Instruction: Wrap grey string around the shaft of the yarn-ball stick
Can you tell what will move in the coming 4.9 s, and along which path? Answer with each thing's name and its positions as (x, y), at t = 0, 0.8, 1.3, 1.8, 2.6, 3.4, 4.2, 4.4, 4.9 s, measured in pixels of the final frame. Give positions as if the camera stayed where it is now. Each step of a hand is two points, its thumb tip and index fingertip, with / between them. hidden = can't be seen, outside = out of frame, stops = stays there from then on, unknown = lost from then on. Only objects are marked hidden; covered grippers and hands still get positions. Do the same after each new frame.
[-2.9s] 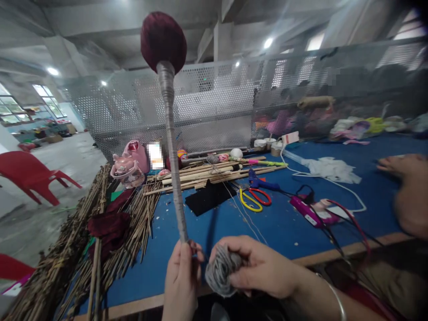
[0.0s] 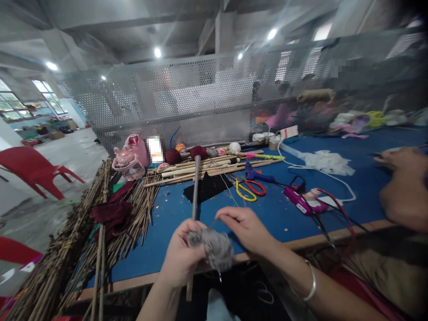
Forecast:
ball of grey string: (214, 249) (228, 299) (192, 299) (141, 298) (212, 250) (199, 227) (213, 254) (210, 243) (218, 142)
left hand: (210, 238)/(201, 232) (229, 291)/(225, 290) unknown
right hand: (221, 226)/(215, 232) (229, 280)/(234, 277) (206, 160)/(209, 170) (230, 157)/(230, 165) (216, 216)/(213, 225) (210, 246)/(210, 252) (206, 225)/(204, 236) (205, 225)/(198, 242) (218, 141)/(215, 139)

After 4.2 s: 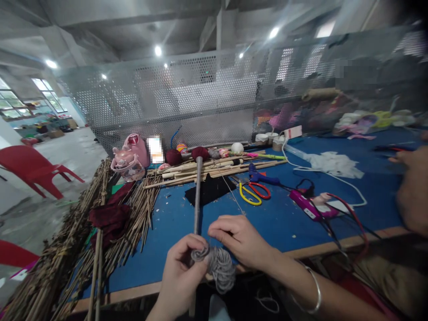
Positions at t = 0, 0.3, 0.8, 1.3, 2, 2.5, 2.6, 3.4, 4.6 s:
wooden stick with maroon ball head and grey wrapping: (198, 193) (198, 193) (198, 193) (198, 193) (201, 200) (206, 182) (208, 183) (210, 187) (212, 186)
ball of grey string: (218, 266) (214, 253) (222, 144) (215, 152) stops
right hand: (211, 235)/(209, 246) (209, 234)/(201, 252) (222, 142)/(218, 140) (219, 148)/(217, 141) (208, 211)/(205, 212) (201, 192)/(205, 192) (203, 188)/(207, 189) (207, 188)/(210, 191) (265, 244)/(263, 256)

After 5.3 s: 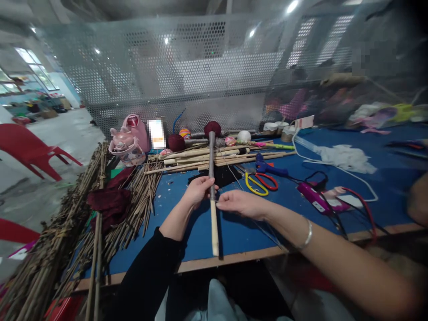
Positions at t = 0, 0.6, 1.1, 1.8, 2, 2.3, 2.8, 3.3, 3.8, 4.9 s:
left hand: (217, 178)/(215, 183) (215, 178)/(219, 177) (223, 182)/(225, 179) (221, 181)/(224, 174) (220, 180)/(222, 176) (224, 185)/(225, 185) (219, 176)/(218, 182) (219, 179)/(222, 176) (215, 179)/(219, 175) (215, 180)/(217, 170)
right hand: (216, 202)/(221, 207) (221, 197)/(219, 200) (220, 199)/(223, 200) (224, 192)/(220, 199) (224, 189)/(221, 197) (221, 190)/(223, 198) (220, 189)/(218, 198) (221, 192)/(218, 197) (220, 195)/(221, 200) (219, 195)/(214, 201)

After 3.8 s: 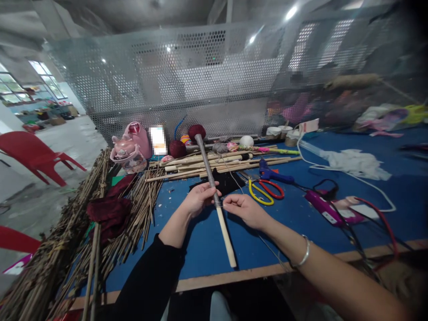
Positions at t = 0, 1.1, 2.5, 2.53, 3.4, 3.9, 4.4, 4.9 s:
left hand: (217, 188)/(221, 184) (217, 190)/(219, 179) (217, 188)/(216, 181) (217, 187)/(216, 180) (215, 185)/(215, 183) (228, 225)/(212, 210) (223, 225)/(212, 211) (221, 225)/(212, 212)
right hand: (223, 206)/(224, 212) (221, 206)/(217, 213) (217, 211)/(214, 216) (218, 210)/(213, 215) (217, 212)/(224, 211) (217, 216)/(216, 213) (213, 206)/(217, 214) (220, 208)/(214, 207)

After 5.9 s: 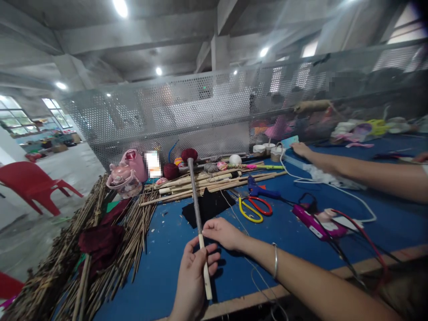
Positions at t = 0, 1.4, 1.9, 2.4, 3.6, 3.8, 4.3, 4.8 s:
wooden stick with maroon ball head and grey wrapping: (196, 203) (201, 206) (201, 207) (200, 208) (201, 209) stops
left hand: (208, 245)/(201, 237) (221, 253)/(219, 253) (219, 254)/(218, 254) (219, 255)/(218, 253) (217, 257)/(218, 251) (215, 259)/(219, 252) (213, 260)/(218, 253) (212, 263)/(221, 251)
right hand: (203, 232)/(205, 237) (205, 236)/(208, 242) (205, 237)/(207, 242) (204, 236)/(207, 240) (203, 235)/(203, 242) (207, 238)/(203, 243) (209, 242)/(203, 244) (209, 242)/(205, 246)

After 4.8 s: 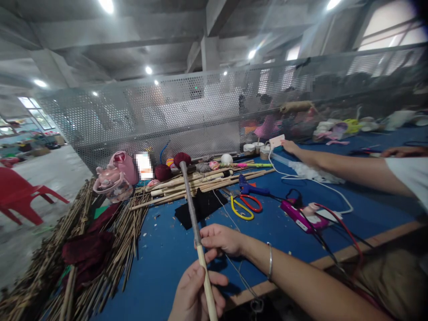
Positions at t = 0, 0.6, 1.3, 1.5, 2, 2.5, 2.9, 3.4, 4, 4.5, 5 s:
left hand: (204, 264)/(213, 251) (209, 264)/(207, 253) (203, 248)/(204, 250) (201, 245)/(202, 247) (197, 246)/(198, 246) unknown
right hand: (201, 243)/(198, 247) (199, 242)/(201, 244) (198, 241)/(204, 240) (200, 242)/(205, 243) (200, 244)/(203, 248) (199, 240)/(201, 242) (205, 241)/(204, 242) (202, 244)/(201, 246) (200, 242)/(201, 245) (200, 236)/(201, 240) (193, 244)/(205, 242)

